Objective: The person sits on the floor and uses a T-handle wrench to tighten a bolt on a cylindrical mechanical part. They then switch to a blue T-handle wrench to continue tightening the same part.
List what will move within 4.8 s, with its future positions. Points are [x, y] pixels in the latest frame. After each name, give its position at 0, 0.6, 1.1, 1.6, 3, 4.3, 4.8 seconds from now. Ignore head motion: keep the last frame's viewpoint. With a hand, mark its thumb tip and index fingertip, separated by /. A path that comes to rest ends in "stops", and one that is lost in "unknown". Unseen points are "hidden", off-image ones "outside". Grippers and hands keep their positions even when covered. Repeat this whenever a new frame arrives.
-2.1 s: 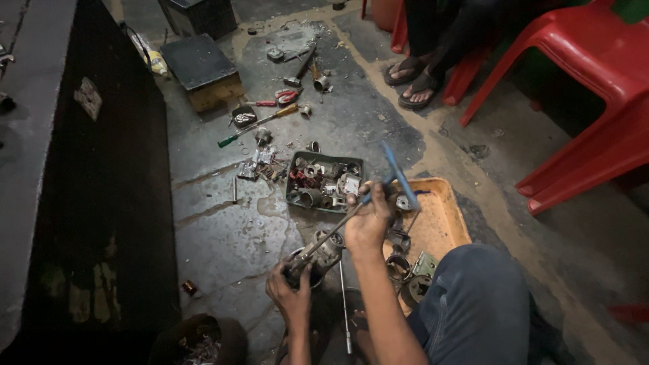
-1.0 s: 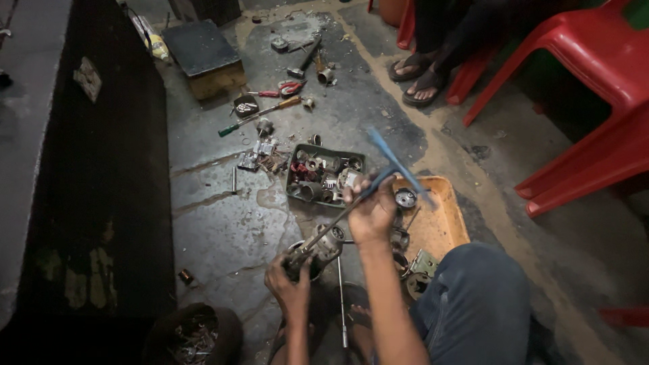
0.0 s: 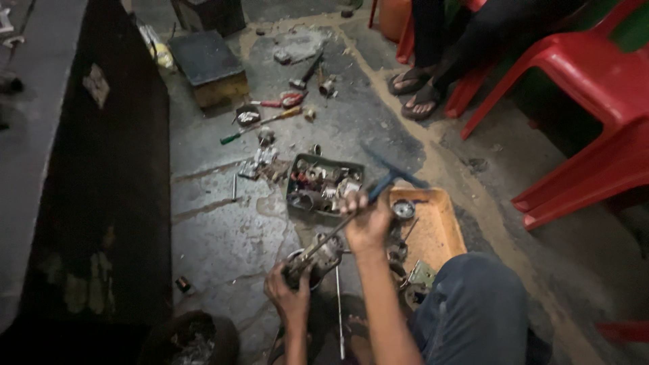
blue T-handle wrench: [355, 214] [354, 229] [345, 219] [349, 223] [354, 228] [420, 248] [421, 248]
left hand: [309, 265]/[284, 255] [304, 259]/[288, 249] [301, 260]/[283, 249] [302, 257]/[283, 249] [302, 258]/[285, 249] [300, 264]/[291, 255] [290, 278]/[287, 267]
right hand: [389, 186]/[371, 197] [400, 212]/[384, 201] [382, 189]/[374, 192] [385, 195]/[385, 193] [394, 196]/[368, 190] [417, 240]/[420, 234] [314, 182]/[321, 147]

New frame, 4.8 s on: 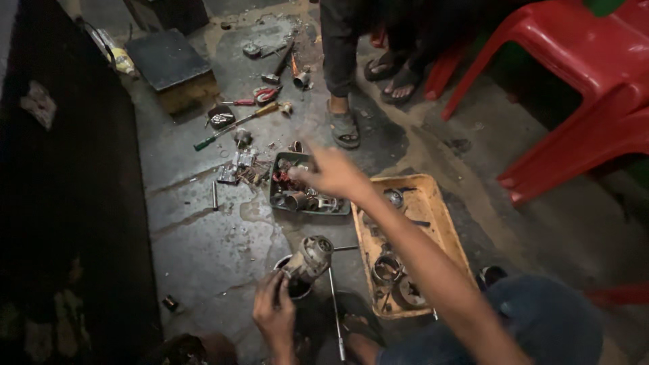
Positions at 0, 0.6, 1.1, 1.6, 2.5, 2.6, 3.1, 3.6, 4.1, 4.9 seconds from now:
blue T-handle wrench: [412, 235] [412, 235] [417, 247] [369, 224] [316, 259] [322, 264] [319, 257] stops
cylindrical metal motor housing: [309, 260] [312, 254] [307, 260] [306, 259] [302, 261] [301, 266] [447, 208] [431, 263] [440, 258] [440, 258]
motor armature: hidden hidden hidden hidden [203, 305] [198, 314] [355, 254] [284, 252] [279, 276] [281, 282]
left hand: [282, 282]/[279, 271] [284, 284]/[280, 269] [288, 285]/[278, 273] [281, 282]/[272, 278] [212, 296]/[201, 295] [196, 308]/[183, 305] [361, 256]/[356, 248] [302, 263]/[286, 251] [290, 287]/[282, 273] [272, 275]/[266, 292]
right hand: [297, 183]/[300, 145] [311, 296]/[285, 264] [409, 256]/[420, 255] [361, 229]/[366, 230] [292, 290]/[267, 273] [297, 294]/[280, 281] [433, 215]/[445, 200] [413, 249]/[424, 237] [377, 241]/[384, 230] [390, 303]/[378, 277]

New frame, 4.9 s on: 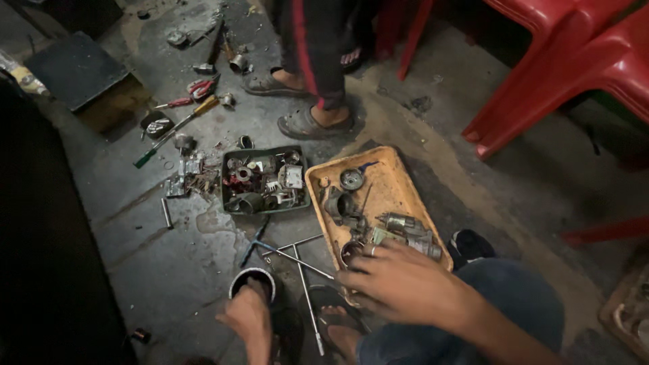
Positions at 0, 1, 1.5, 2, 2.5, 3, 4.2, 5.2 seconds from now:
blue T-handle wrench: [289, 258] [289, 258] [289, 258] [289, 258] [291, 255] [306, 249] [439, 250] [406, 318]
motor armature: [256, 288] [337, 201] [369, 201] stops
round black cup with pale rim: [253, 288] [253, 288] [254, 287] [156, 309] [125, 313] stops
silver T-handle wrench: [307, 296] [307, 296] [307, 296] [307, 296] [321, 290] [328, 268] [436, 260] [421, 297]
hammer: [213, 50] [213, 50] [213, 50] [213, 50] [213, 50] [249, 270] [235, 311] [261, 349]
yellow-handled screwdriver: hidden hidden hidden hidden [229, 263] [234, 278] [242, 322] [257, 339]
small silver metal part: hidden hidden hidden hidden [202, 219] [202, 219] [202, 219] [242, 255]
left hand: [250, 278]/[249, 295] [344, 221]/[341, 223] [264, 302]/[279, 282] [179, 321]/[166, 279] [220, 274]/[192, 260] [267, 287]/[222, 277] [256, 328]/[251, 322] outside/[259, 348]
right hand: [355, 300]/[341, 275] [384, 263]/[371, 231] [381, 285]/[358, 254] [325, 308]/[330, 279] [318, 278]/[323, 273] [331, 270]/[337, 266] [432, 216]/[443, 219] [253, 271]/[235, 257]

